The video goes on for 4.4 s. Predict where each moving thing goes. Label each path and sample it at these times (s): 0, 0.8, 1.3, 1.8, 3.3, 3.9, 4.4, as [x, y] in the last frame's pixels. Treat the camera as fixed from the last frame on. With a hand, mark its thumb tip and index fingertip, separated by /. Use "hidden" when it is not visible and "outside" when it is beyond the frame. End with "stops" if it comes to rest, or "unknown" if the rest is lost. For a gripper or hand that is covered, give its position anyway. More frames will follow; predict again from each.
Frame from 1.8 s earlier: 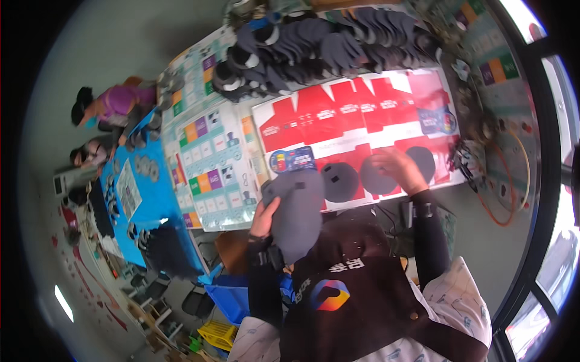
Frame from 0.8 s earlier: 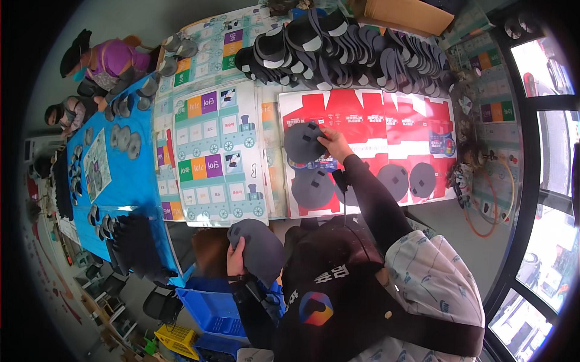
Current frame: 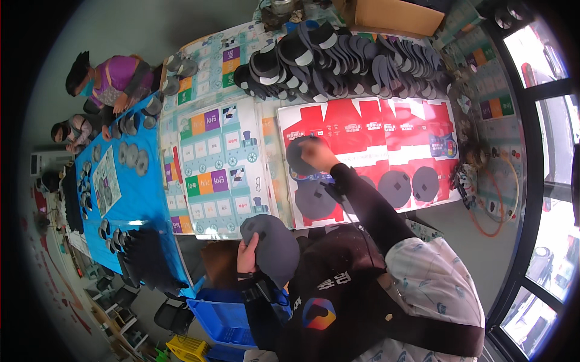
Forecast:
stack of grey fabric discs: [272, 247] [274, 249] [280, 227] [315, 203] [333, 213] [330, 219] [332, 221]
grey fabric disc: hidden hidden hidden [314, 174] [351, 148] stops
grey fabric disc: hidden hidden hidden hidden [335, 187] [398, 146] [389, 143]
left hand: [255, 235]/[259, 229] [257, 236]/[260, 230] [261, 215]/[266, 208] [309, 200]/[305, 187] [329, 209]/[327, 196] [326, 213]/[323, 197] [327, 216]/[322, 200]
right hand: [306, 154]/[304, 148] [311, 142]/[317, 136] [285, 185]/[287, 186] [336, 166]/[336, 164] [341, 184]/[339, 169] [407, 144]/[405, 140] [397, 141]/[393, 135]

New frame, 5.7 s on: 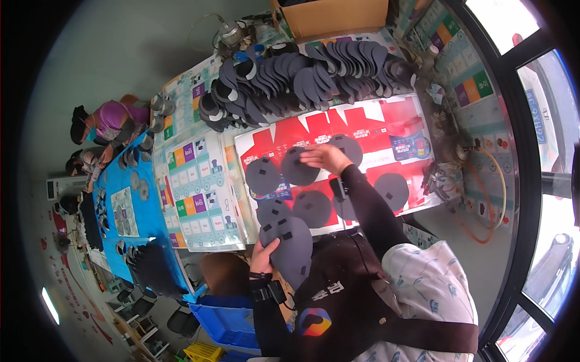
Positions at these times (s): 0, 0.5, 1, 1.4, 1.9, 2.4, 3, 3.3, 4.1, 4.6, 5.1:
stack of grey fabric discs: [286, 240] [281, 264] [301, 245] [292, 246] [280, 267] [295, 265] [287, 266] [263, 316] [260, 309] [261, 314] [261, 314]
grey fabric disc: [263, 176] [271, 168] stops
grey fabric disc: [300, 167] [311, 158] stops
grey fabric disc: hidden hidden [296, 236] [398, 177] [393, 148] stops
left hand: [277, 239]/[276, 227] [270, 259]/[268, 249] [289, 238]/[291, 221] [287, 244]/[288, 228] [273, 264]/[269, 251] [286, 263]/[280, 251] [278, 269]/[275, 259] [265, 315]/[265, 314] [258, 311]/[261, 310] [273, 303]/[272, 301] [292, 286]/[289, 285]
right hand: [317, 147]/[305, 148] [281, 152]/[276, 152] [304, 224]/[310, 208] [406, 173]/[408, 166] [401, 142]/[399, 135] [400, 139]/[401, 131] [407, 136]/[397, 137] [399, 145]/[391, 134] [339, 224]/[338, 217] [364, 222]/[366, 222] [440, 205]/[443, 205]

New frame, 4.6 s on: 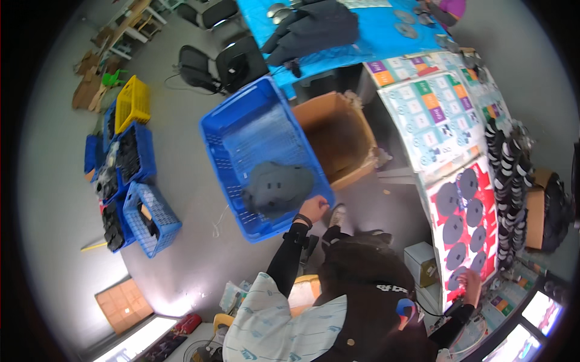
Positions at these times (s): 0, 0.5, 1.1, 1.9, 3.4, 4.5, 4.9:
spray gun with hoses: [463, 307] [463, 307] [463, 307] [461, 307] [467, 291] [464, 293] [465, 288]
left hand: [328, 207]/[325, 203] [372, 227]/[368, 222] [380, 237]/[377, 230] [385, 243]/[383, 239] [375, 240]/[371, 237] [377, 246]/[372, 242] [378, 247]/[374, 243]
right hand: [471, 271]/[467, 272] [440, 309]/[439, 311] [440, 314]/[449, 314] [453, 311]/[456, 305] [465, 296]/[463, 292] [459, 298]/[456, 300] [465, 294]/[460, 293]

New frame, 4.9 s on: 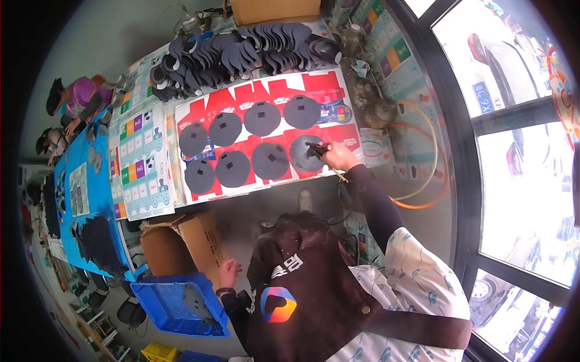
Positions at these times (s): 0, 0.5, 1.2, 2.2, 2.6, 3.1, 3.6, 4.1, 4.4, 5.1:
spray gun with hoses: [317, 150] [327, 157] [324, 159] [341, 158] [337, 164] [319, 150] [289, 156] [277, 157] [287, 172] [290, 169]
left hand: [235, 261]/[235, 259] [252, 205]/[243, 196] [316, 166]/[318, 149] [199, 256]/[200, 253] [208, 262]/[209, 260] [214, 264]/[215, 263] [205, 262]/[207, 260] [201, 274]/[203, 272] [200, 267]/[203, 266] [201, 265]/[204, 264]
right hand: [327, 151]/[327, 155] [331, 162]/[330, 162] [329, 162]/[325, 161] [344, 162]/[342, 159] [343, 173]/[340, 173] [325, 160]/[323, 158] [292, 171]/[293, 168] [283, 163]/[286, 161] [293, 170]/[295, 168] [293, 169]/[297, 169]

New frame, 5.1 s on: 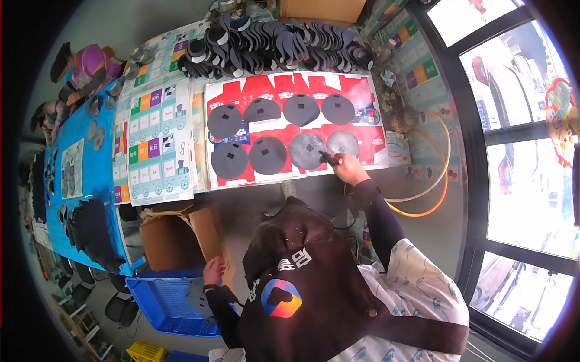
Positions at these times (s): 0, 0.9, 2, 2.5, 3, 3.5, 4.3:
spray gun with hoses: [331, 159] [324, 165] [275, 150] [289, 148] [281, 154] [295, 148] [241, 150]
left hand: [216, 258]/[219, 257] [220, 260]/[223, 259] [226, 271]/[228, 269] [226, 267]/[228, 266] [231, 272]/[234, 271] [231, 270]/[234, 269] [202, 254]/[205, 252]
right hand: [334, 160]/[337, 160] [332, 173]/[330, 169] [284, 151]/[283, 150] [293, 151]/[296, 149] [288, 159]/[286, 153] [300, 147]/[301, 149] [245, 151]/[247, 148]

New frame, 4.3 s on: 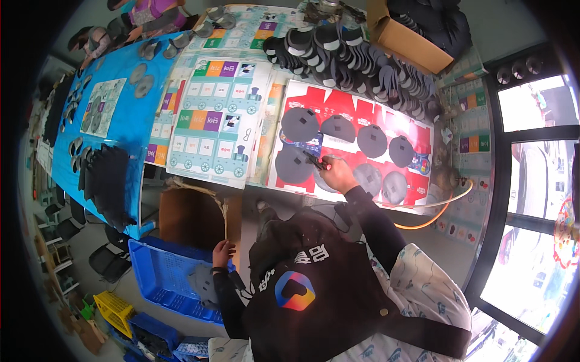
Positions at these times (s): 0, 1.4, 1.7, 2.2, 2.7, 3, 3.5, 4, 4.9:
spray gun with hoses: [317, 162] [328, 162] [319, 168] [314, 170] [317, 171] [319, 180] [306, 164] [325, 123] [322, 120]
left hand: [228, 242]/[230, 240] [227, 242]/[229, 241] [229, 244]/[232, 243] [230, 247]/[232, 246] [231, 248]/[234, 247] [232, 248]/[235, 248] [231, 248]/[235, 247] [232, 252]/[235, 251] [234, 254]/[236, 253]
right hand: [322, 166]/[322, 162] [333, 166]/[332, 165] [321, 175]/[322, 170] [320, 176]/[319, 172] [326, 171]/[325, 171] [323, 182]/[324, 181] [316, 167]/[315, 161] [330, 129]/[329, 128] [328, 127]/[326, 126]

